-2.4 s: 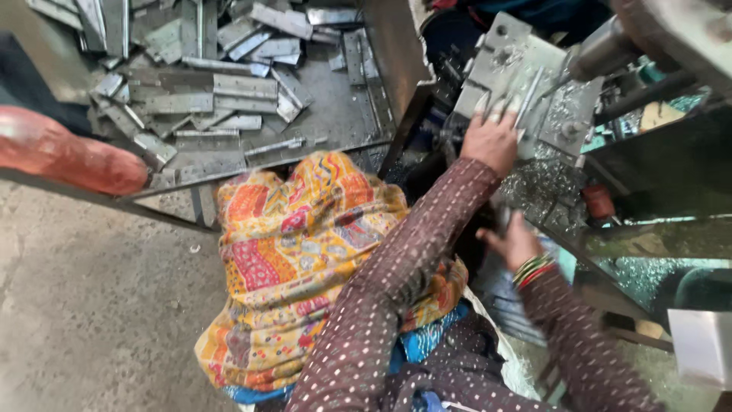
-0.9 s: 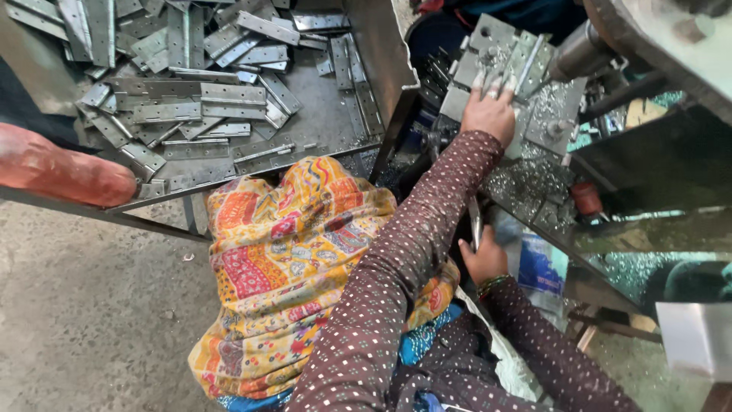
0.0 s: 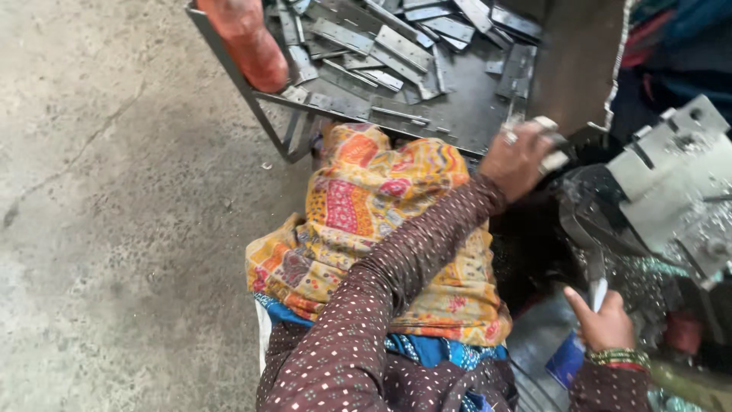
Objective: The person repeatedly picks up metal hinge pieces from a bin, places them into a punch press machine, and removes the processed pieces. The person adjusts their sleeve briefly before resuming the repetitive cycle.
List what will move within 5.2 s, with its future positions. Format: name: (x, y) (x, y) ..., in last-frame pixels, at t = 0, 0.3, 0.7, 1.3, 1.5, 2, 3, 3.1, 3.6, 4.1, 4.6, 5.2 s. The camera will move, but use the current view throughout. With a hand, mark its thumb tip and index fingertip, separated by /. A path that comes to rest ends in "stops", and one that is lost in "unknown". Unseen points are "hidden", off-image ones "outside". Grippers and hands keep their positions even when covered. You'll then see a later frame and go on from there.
steel hinge: (400, 54) (395, 49) (396, 80) (489, 99) (651, 130) (645, 189) (672, 195) (671, 197) (683, 181) (692, 173) (710, 162) (664, 210)
bent metal lever handle: (596, 275) (592, 279) (597, 275) (591, 265) (587, 270) (588, 268) (562, 274) (565, 277) (559, 270) (558, 274) (571, 270) (610, 291)
left hand: (552, 158)/(549, 138) (424, 79)/(424, 65) (412, 78)/(413, 75) (479, 105)/(490, 95) (610, 144)/(640, 131) (645, 247)/(632, 208) (638, 219)/(645, 205) (638, 216)/(647, 204) (642, 212)/(645, 205) (663, 203)/(658, 201) (668, 192)/(660, 194) (635, 235)/(644, 222)
right hand: (568, 291)/(596, 306) (564, 297)/(596, 313) (571, 296)/(602, 302) (562, 280)/(591, 295) (560, 281)/(595, 291) (557, 278)/(591, 288) (527, 286)/(561, 289) (534, 287)/(572, 291) (525, 289)/(564, 291) (531, 287)/(561, 290) (546, 285)/(574, 294) (633, 281)/(689, 288)

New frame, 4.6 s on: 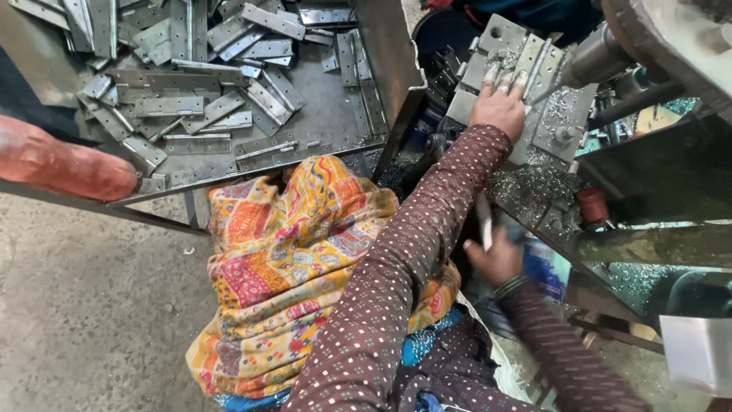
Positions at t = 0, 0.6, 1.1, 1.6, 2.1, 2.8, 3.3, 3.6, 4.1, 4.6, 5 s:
steel hinge: (532, 73) (513, 135) (497, 125) (512, 129) (514, 114) (516, 96) (517, 78) (525, 86) (526, 90) (528, 83) (536, 62)
bent metal lever handle: (483, 214) (508, 226) (505, 228) (505, 226) (478, 219) (481, 217) (480, 210) (494, 210) (490, 211) (494, 211) (475, 215)
left hand: (515, 114)/(511, 117) (501, 169)/(502, 155) (545, 145)/(542, 125) (506, 157)/(494, 140) (504, 146)/(501, 130) (503, 137)/(503, 122) (506, 127)/(503, 119) (515, 139)/(508, 127) (510, 149)/(504, 139) (508, 133)/(503, 131) (509, 123)/(505, 123)
right hand: (470, 239)/(496, 232) (520, 209)/(560, 193) (527, 207)/(568, 203) (514, 211)/(542, 197) (460, 244)/(489, 225) (467, 240)/(496, 227) (464, 237)/(491, 232) (474, 237)/(505, 228) (468, 240)/(498, 229) (474, 235)/(503, 228) (459, 244)/(486, 234)

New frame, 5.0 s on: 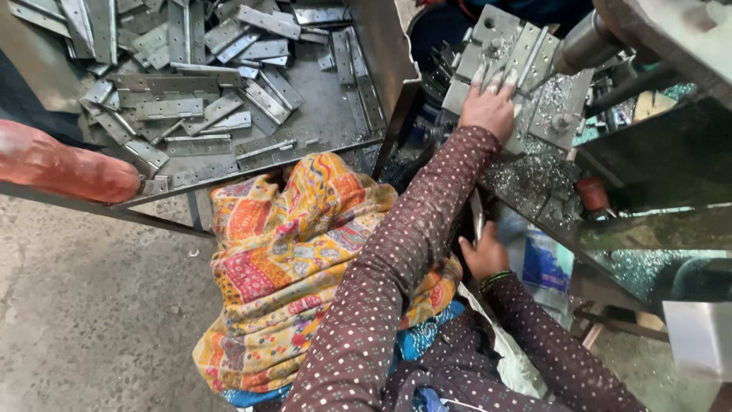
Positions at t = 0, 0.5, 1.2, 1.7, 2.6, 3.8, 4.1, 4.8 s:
steel hinge: (213, 113) (213, 113) (213, 113) (223, 130) (227, 158) (243, 159) (244, 154) (243, 145)
bent metal lever handle: (476, 213) (490, 210) (490, 213) (492, 206) (491, 204) (483, 210) (473, 207) (468, 202)
left hand: (506, 121)/(501, 121) (499, 103)/(509, 78) (240, 122)/(226, 102) (236, 117)/(236, 114) (217, 159)/(227, 143) (245, 168)/(236, 150) (257, 170)/(235, 142) (227, 160)/(212, 142)
right hand: (460, 242)/(487, 232) (475, 231)/(506, 223) (477, 243)/(509, 241) (478, 235)/(507, 230) (474, 231)/(502, 221) (473, 240)/(496, 232) (462, 238)/(483, 230) (457, 234)/(480, 227)

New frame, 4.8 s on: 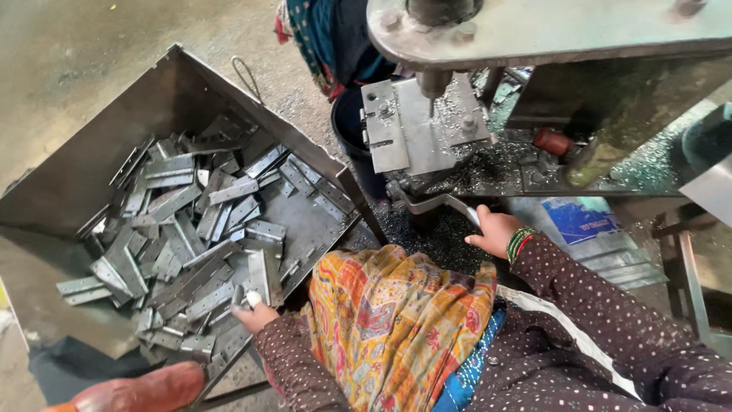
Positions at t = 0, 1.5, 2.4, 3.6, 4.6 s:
steel hinge: (262, 278) (426, 131) (425, 123) (413, 104) (391, 155)
bent metal lever handle: (460, 207) (476, 221) (477, 204) (472, 211) (448, 211)
left hand: (255, 299)/(238, 292) (444, 166)/(432, 153) (433, 153)/(431, 148) (428, 142)/(424, 139) (393, 176)/(390, 157)
right hand: (469, 240)/(485, 220) (478, 244)/(492, 225) (481, 236)/(500, 208) (474, 232)/(491, 210) (464, 215)/(480, 193)

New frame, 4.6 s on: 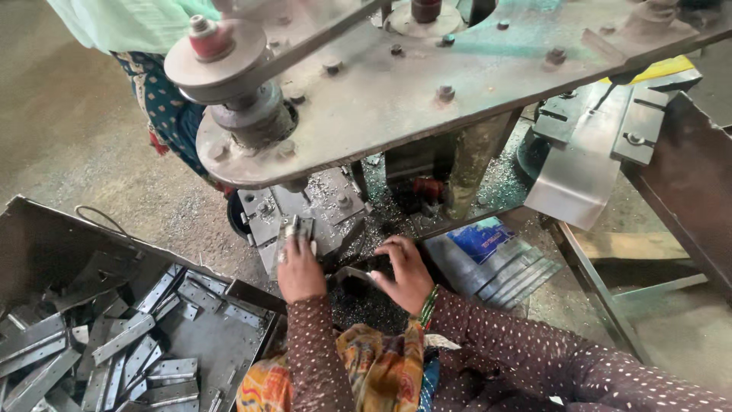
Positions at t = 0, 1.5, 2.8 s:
steel hinge: (296, 233) (318, 201) (308, 177)
bent metal lever handle: (359, 275) (390, 265) (394, 259)
left hand: (304, 252)/(296, 234) (334, 226)/(326, 217) (334, 214)/(329, 206)
right hand: (376, 273)/(383, 250) (401, 289)/(405, 264) (405, 286)/(413, 261)

